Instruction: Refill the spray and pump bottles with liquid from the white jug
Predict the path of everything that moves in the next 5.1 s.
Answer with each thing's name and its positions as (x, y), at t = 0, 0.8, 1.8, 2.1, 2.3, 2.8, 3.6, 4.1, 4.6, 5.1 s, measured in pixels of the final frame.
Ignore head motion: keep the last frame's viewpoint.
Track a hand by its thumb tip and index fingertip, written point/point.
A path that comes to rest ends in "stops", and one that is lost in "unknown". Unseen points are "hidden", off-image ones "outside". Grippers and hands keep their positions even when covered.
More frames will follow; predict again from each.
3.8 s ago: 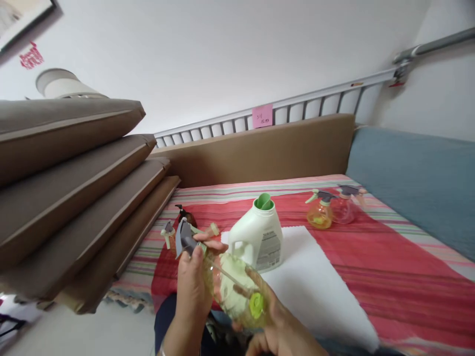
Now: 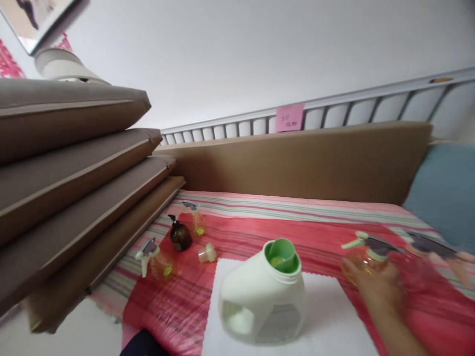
yellow spray bottle: (372, 291) outside outside outside outside outside outside outside (392, 332) (410, 275)
green and grey spray head: (386, 262) outside outside outside outside outside hidden hidden (196, 316) (227, 309)

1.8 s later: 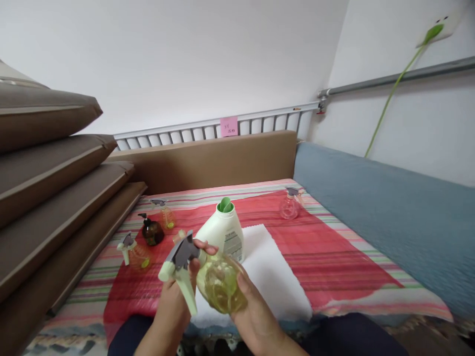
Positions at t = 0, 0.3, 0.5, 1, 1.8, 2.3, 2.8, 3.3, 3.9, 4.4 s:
yellow spray bottle: (221, 283) (221, 291) (216, 282) (219, 291) (230, 285) (241, 283) (273, 226) (280, 201) (287, 195) (283, 195)
green and grey spray head: (182, 257) (179, 255) (171, 254) (171, 256) (161, 239) (88, 220) (183, 253) (201, 250) (209, 248) (208, 247)
white jug with green spout: (223, 234) (223, 234) (223, 234) (223, 234) (223, 234) (223, 234) (220, 242) (224, 241) (232, 239) (233, 238)
left hand: (199, 256)/(202, 247) (191, 256)/(195, 248) (188, 255)/(191, 246) (187, 256)/(192, 245) (176, 239)/(181, 226) (130, 212)/(134, 207) (198, 248)/(192, 243) (210, 248)/(206, 241) (214, 245)/(213, 238) (215, 244)/(214, 241)
right hand: (240, 271)/(223, 258) (241, 266)/(205, 282) (243, 288)/(223, 259) (245, 278)/(218, 266) (246, 271)/(224, 271) (257, 272)/(237, 271) (286, 217)/(269, 218) (292, 192)/(282, 194) (297, 184)/(289, 185) (291, 183)/(285, 184)

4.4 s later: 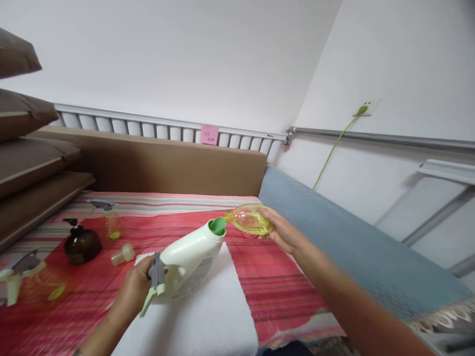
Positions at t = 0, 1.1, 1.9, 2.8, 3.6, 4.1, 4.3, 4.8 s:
yellow spray bottle: (250, 220) (251, 213) (251, 210) (225, 202) (198, 199) (209, 200) (216, 202) (237, 274)
green and grey spray head: (156, 274) (157, 274) (157, 275) (151, 278) (141, 284) (141, 281) (142, 281) (96, 280)
white jug with green spout: (189, 262) (191, 261) (190, 262) (184, 265) (173, 269) (172, 267) (172, 265) (176, 261)
left hand: (165, 270)/(165, 264) (165, 270)/(166, 263) (164, 270)/(165, 264) (161, 274)/(159, 267) (151, 279)/(152, 268) (149, 279)/(152, 270) (149, 281)/(151, 269) (118, 272)/(119, 255)
right hand: (259, 209)/(254, 208) (255, 204)/(254, 200) (252, 202)/(254, 193) (218, 212)/(218, 179) (191, 214)/(192, 178) (202, 205)/(206, 174) (212, 200)/(220, 179) (248, 258)/(230, 250)

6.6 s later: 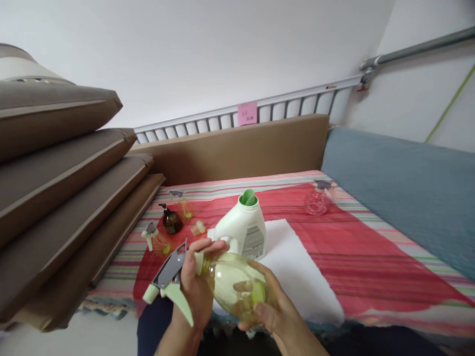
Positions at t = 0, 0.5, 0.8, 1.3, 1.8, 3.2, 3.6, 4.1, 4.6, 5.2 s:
yellow spray bottle: (237, 286) (238, 292) (241, 288) (235, 304) (239, 294) (236, 300) (235, 299) (238, 314) (236, 299) (243, 296)
green and grey spray head: (171, 273) (172, 271) (172, 272) (178, 269) (176, 261) (183, 255) (178, 253) (185, 259) (174, 263) (182, 268)
left hand: (189, 248)/(206, 242) (203, 248)/(210, 260) (204, 247)/(210, 260) (206, 249)/(211, 265) (203, 246)/(211, 259) (201, 240)/(209, 254) (201, 240)/(209, 252) (208, 247)/(213, 263) (197, 249)/(210, 257) (206, 252)/(214, 256)
right hand: (256, 301)/(248, 263) (256, 296)/(243, 268) (244, 323)/(254, 259) (257, 292)/(233, 289) (245, 322)/(248, 268) (260, 273)/(228, 288) (250, 320)/(245, 270) (263, 281)/(231, 286) (264, 282)/(242, 276) (267, 273)/(239, 268)

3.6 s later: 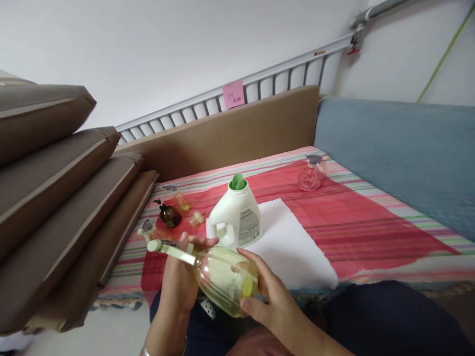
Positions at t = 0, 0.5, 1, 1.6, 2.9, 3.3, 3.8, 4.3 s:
yellow spray bottle: (227, 282) (231, 295) (229, 282) (235, 277) (236, 297) (232, 289) (229, 286) (224, 290)
green and grey spray head: (167, 247) (173, 252) (163, 258) (171, 261) (180, 268) (170, 262) (174, 261) (175, 251)
left hand: (189, 231)/(199, 241) (196, 237)/(203, 251) (186, 240)/(200, 247) (194, 243)/(204, 245) (196, 253)/(210, 271) (187, 250)/(205, 266) (190, 246)/(206, 263) (194, 245)/(201, 258)
right hand: (241, 299)/(238, 253) (254, 261)/(226, 270) (255, 262)/(236, 259) (259, 253)/(232, 252) (258, 267)/(223, 288) (258, 268)/(228, 279) (252, 273)/(225, 270) (248, 280)/(222, 283)

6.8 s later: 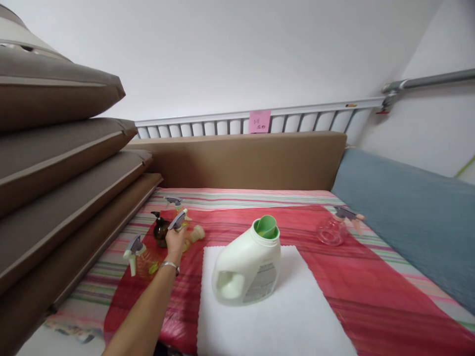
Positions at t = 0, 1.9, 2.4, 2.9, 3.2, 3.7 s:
yellow spray bottle: (182, 241) (195, 245) stops
green and grey spray head: (178, 220) (192, 224) stops
pink spray bottle: (333, 228) hidden hidden hidden outside outside

